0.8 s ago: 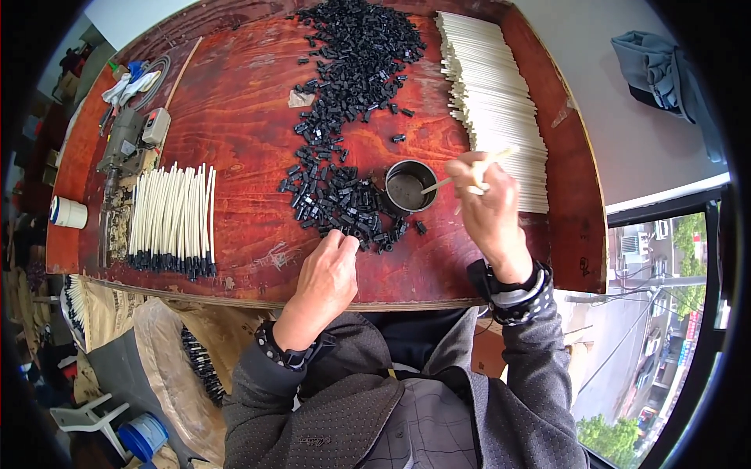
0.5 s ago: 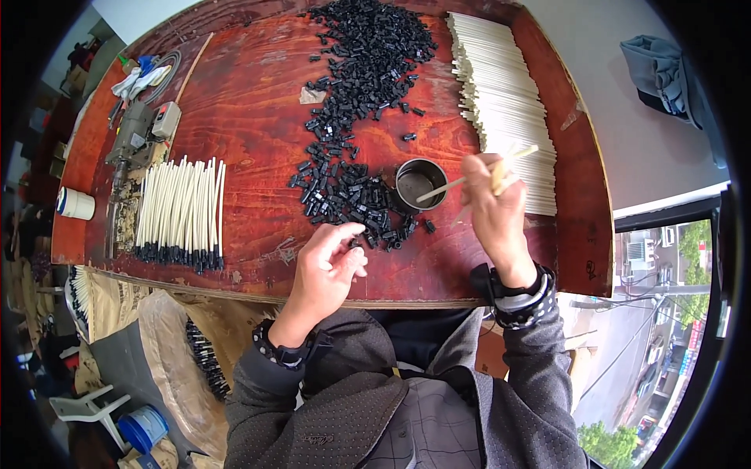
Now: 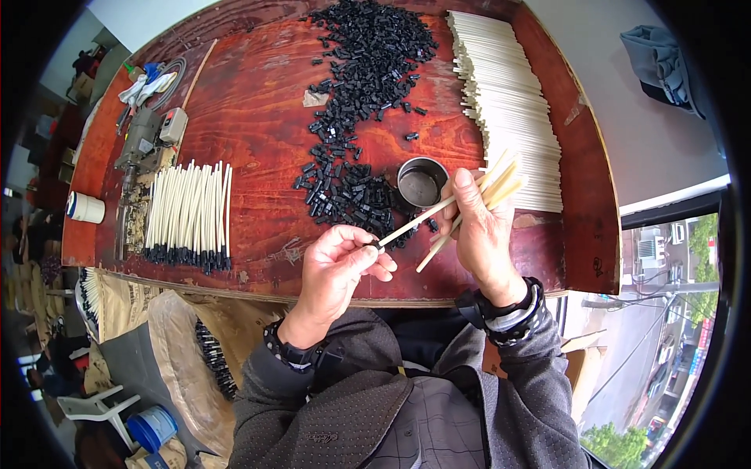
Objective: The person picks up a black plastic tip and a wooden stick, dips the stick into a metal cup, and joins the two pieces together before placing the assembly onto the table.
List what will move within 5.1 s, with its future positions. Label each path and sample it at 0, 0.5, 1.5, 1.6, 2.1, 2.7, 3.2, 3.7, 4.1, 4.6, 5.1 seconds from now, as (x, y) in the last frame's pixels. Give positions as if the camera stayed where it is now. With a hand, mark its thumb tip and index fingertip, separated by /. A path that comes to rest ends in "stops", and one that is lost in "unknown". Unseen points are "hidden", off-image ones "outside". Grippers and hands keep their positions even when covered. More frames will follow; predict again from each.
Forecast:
bundle of wooden sticks: (486, 198) (491, 192) (518, 199) (515, 198) (487, 168) (494, 176) (504, 191) (517, 206) (541, 199) (546, 189) (445, 170)
pale wooden stick: (441, 205) (357, 173) hidden hidden hidden hidden hidden hidden hidden hidden hidden
black plastic tip: (375, 246) (307, 229) hidden hidden hidden hidden hidden hidden hidden hidden hidden
pale wooden stick: (462, 218) (464, 218) (490, 207) (488, 208) (473, 167) (477, 175) (484, 189) (479, 207) (508, 194) (521, 185) (455, 166)
black plastic tip: hidden hidden hidden hidden (359, 249) hidden hidden (399, 237) (473, 244) hidden hidden
left hand: (367, 247)/(370, 238) (301, 238)/(295, 236) (393, 256)/(396, 239) (396, 253)/(398, 238) (361, 257)/(356, 248) (344, 269)/(356, 251) (335, 257)/(348, 239) (373, 249)/(376, 237) (390, 261)/(398, 247) (461, 259)/(465, 249) (422, 257)/(426, 252)
right hand: (461, 170)/(450, 195) (457, 176)/(445, 184) (506, 170)/(483, 207) (503, 171)/(482, 208) (464, 149)/(465, 165) (461, 154)/(463, 167) (478, 167)/(473, 183) (502, 170)/(476, 203) (529, 162)/(503, 190) (524, 155)/(508, 178) (438, 155)/(448, 161)

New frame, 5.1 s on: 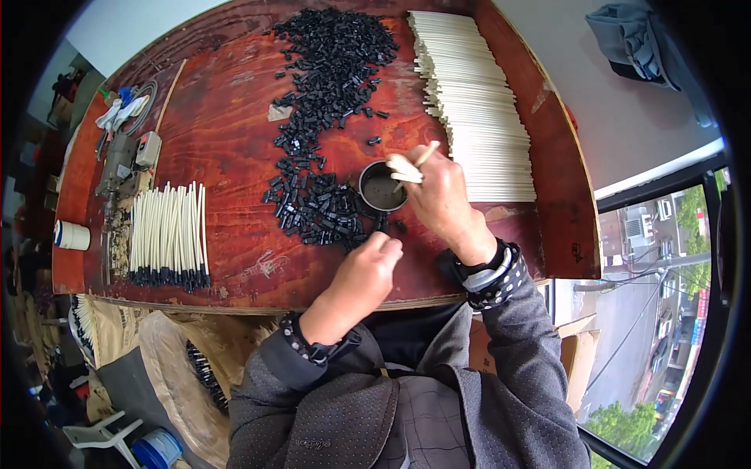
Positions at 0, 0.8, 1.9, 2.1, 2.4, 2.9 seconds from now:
bundle of wooden sticks: (407, 171) (468, 200) (444, 180) (468, 174) (470, 164) (468, 200)
pale wooden stick: (417, 165) (431, 206) (351, 182) (200, 197) hidden hidden
black plastic tip: hidden (359, 243) (304, 249) hidden hidden hidden
left hand: (393, 259)/(397, 253) (359, 260)/(355, 247) (313, 252)/(305, 241) (200, 257)/(196, 254) (162, 266)/(158, 261) (340, 262)/(346, 248)
right hand: (398, 156)/(410, 161) (438, 172)/(428, 206) (403, 177)/(408, 188) (445, 158)/(441, 183) (453, 149)/(441, 179) (443, 189)/(442, 199)

